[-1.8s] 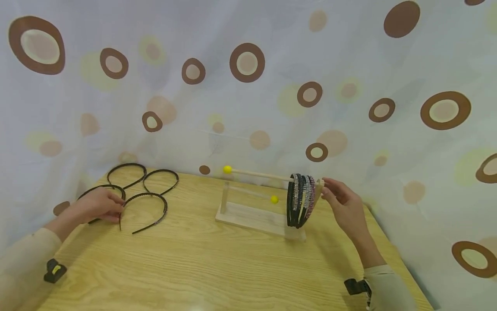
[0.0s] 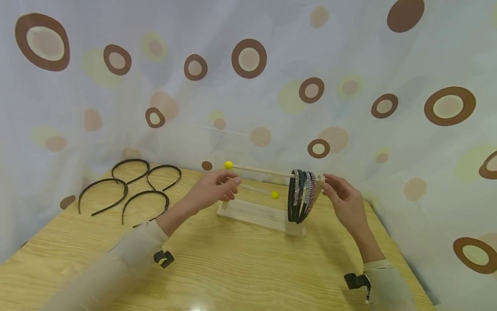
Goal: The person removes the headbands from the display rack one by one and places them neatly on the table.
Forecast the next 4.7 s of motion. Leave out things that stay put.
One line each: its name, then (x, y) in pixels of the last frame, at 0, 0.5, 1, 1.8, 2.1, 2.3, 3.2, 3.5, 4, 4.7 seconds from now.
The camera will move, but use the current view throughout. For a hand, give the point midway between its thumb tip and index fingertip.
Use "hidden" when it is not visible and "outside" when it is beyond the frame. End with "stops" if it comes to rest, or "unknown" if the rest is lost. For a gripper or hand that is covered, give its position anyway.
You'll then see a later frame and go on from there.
black headband with pale pink rhinestones: (295, 195) (295, 195) (294, 195) (295, 193) (295, 193) (294, 193) (283, 177) (277, 166) (264, 149) (246, 134)
left hand: (247, 180) (276, 185) (299, 183) (305, 190) (305, 192) (304, 191) (290, 174) (281, 164) (263, 150) (236, 136)

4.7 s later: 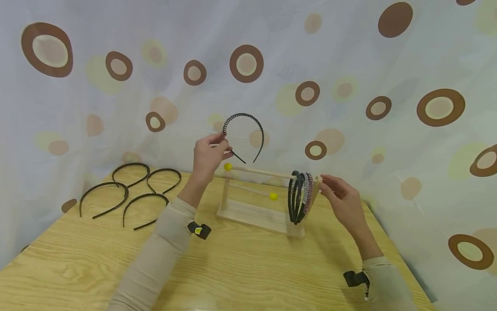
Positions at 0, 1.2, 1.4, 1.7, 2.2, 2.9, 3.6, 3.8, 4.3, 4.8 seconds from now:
black headband with pale pink rhinestones: (244, 136) (198, 153) (201, 156) (202, 168) (201, 176) (200, 182) stops
left hand: (234, 138) (195, 153) (194, 156) (195, 163) (195, 171) (192, 172) (239, 152) (270, 168) (309, 181) (314, 184)

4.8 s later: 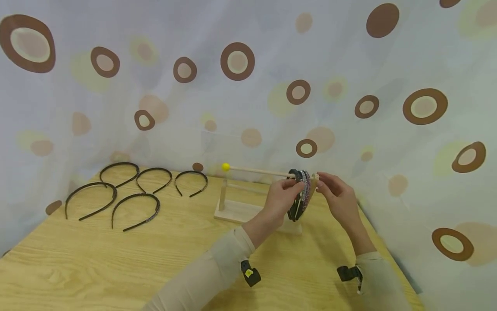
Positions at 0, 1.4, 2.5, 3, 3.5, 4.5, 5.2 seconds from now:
black toothed headband with dark beads: (295, 194) (291, 188) (271, 157) (263, 146) (242, 137) (188, 157) (182, 202)
wooden display rack with yellow ball tips: (264, 198) (264, 197) (264, 197) (264, 197) (265, 198) (275, 200) (280, 199)
left hand: (305, 181) (300, 175) (266, 152) (253, 146) (232, 140) (178, 154) (177, 188)
right hand: (320, 178) (320, 178) (320, 177) (320, 177) (321, 177) (330, 178) (335, 177)

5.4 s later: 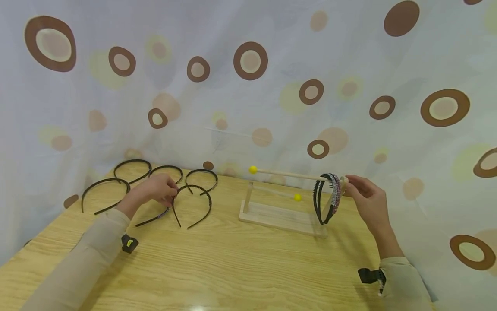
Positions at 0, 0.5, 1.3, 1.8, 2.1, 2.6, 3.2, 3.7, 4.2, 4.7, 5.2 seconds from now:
black headband with silver rhinestones: (325, 198) (325, 198) (325, 198) (325, 198) (325, 198) (352, 209) (348, 205) (350, 202) (336, 197) (331, 185) (327, 171)
left hand: (187, 190) (185, 193) (194, 186) (241, 191) (277, 192) (324, 195) (339, 196) (339, 189) (330, 184) (321, 174) (309, 161)

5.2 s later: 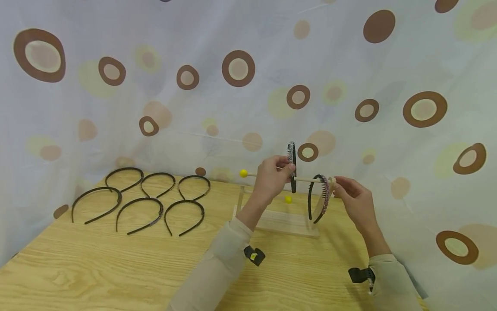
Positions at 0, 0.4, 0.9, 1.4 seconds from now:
black headband with silver rhinestones: (292, 166) (281, 155) (264, 141) (249, 143)
left hand: (297, 163) (281, 153) (256, 143) (240, 141)

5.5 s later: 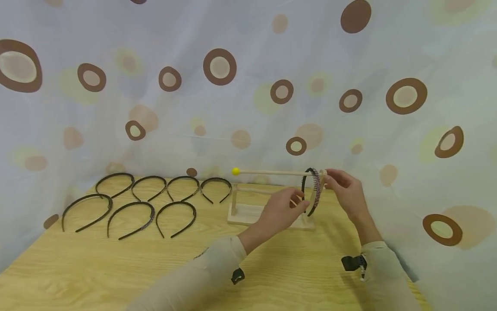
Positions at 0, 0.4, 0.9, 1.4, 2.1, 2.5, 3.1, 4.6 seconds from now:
black headband with pink-purple rhinestones: (311, 191) (311, 190) (312, 190) (311, 188) (310, 176) (309, 164) (292, 146) (222, 198)
wooden display rack with yellow ball tips: (276, 197) (276, 196) (275, 196) (275, 197) (275, 197) (275, 196) (277, 196) (314, 197)
left hand: (309, 198) (318, 197) (322, 200) (318, 197) (307, 185) (297, 171) (280, 157) (210, 195)
right hand: (327, 173) (328, 173) (328, 173) (327, 173) (327, 172) (327, 173) (328, 171) (364, 171)

